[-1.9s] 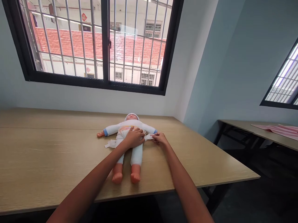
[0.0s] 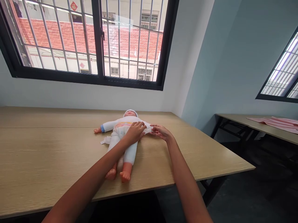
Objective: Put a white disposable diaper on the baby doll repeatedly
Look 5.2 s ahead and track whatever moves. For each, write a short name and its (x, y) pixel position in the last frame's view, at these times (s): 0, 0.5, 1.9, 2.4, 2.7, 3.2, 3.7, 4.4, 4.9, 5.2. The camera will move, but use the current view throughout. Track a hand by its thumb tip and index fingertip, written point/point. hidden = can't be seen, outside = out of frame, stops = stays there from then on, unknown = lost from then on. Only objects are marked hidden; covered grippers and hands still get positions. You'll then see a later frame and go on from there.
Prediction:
white disposable diaper: (124, 132) (125, 132) (124, 131) (125, 132) (124, 131) (126, 132) (132, 131) stops
left hand: (144, 133)/(146, 131) (146, 138)/(145, 134) (145, 138)/(148, 139) (147, 137)/(144, 130) (147, 139)/(146, 130) (115, 124)/(115, 126) (122, 135)/(120, 135) (117, 140)/(112, 140) (119, 139)/(115, 137) (115, 141)/(115, 137)
right hand: (151, 129)/(150, 126) (151, 127)/(151, 127) (133, 126)/(132, 120) (146, 120)/(147, 121) (146, 123)/(147, 124) (139, 125)/(140, 125) (140, 130)/(138, 128) (128, 130)/(130, 129) (121, 131)/(122, 133) (122, 130)/(123, 130)

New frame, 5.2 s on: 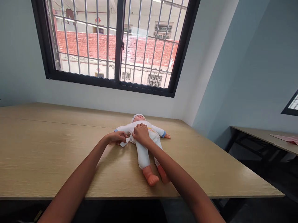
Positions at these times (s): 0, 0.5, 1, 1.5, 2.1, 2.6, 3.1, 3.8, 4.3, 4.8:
left hand: (128, 143)/(127, 139) (132, 132)/(131, 131) (135, 127)/(134, 127) (140, 137)/(141, 129) (141, 136)/(142, 131) (137, 131)/(143, 132) (140, 132)/(144, 131) (138, 129)/(138, 132) stops
right hand: (134, 133)/(134, 134) (130, 138)/(131, 133) (136, 128)/(135, 130) (144, 127)/(144, 124) (147, 130)/(147, 126) (151, 126)/(151, 124) (149, 128)/(148, 127) (138, 131)/(139, 131) stops

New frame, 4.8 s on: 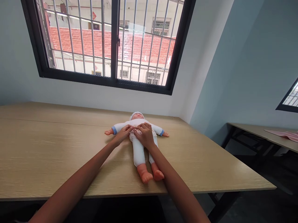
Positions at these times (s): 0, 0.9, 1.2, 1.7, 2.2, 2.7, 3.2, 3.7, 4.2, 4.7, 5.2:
right hand: (134, 130)/(133, 129) (135, 131)/(133, 130) (135, 130)/(134, 132) (135, 130)/(134, 132) (138, 129)/(138, 129) (137, 128)/(137, 130) (135, 129)/(136, 131) (135, 129)/(137, 130) (136, 130)/(137, 131) (137, 131)/(137, 131) (139, 129)/(140, 129)

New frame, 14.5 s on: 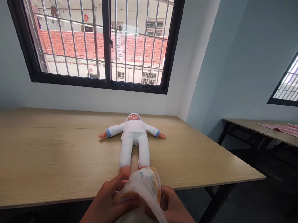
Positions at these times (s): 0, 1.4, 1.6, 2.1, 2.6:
white disposable diaper: (141, 195) (128, 193) (133, 200) (131, 202) (132, 209)
left hand: (141, 201)/(137, 187) (140, 168)/(137, 170) (142, 177)/(137, 179) (137, 178)/(135, 183) (135, 195)/(131, 197)
right hand: (146, 217)/(139, 192) (164, 214)/(159, 204) (150, 186)/(151, 166) (151, 187)/(153, 189) (149, 193)/(143, 181)

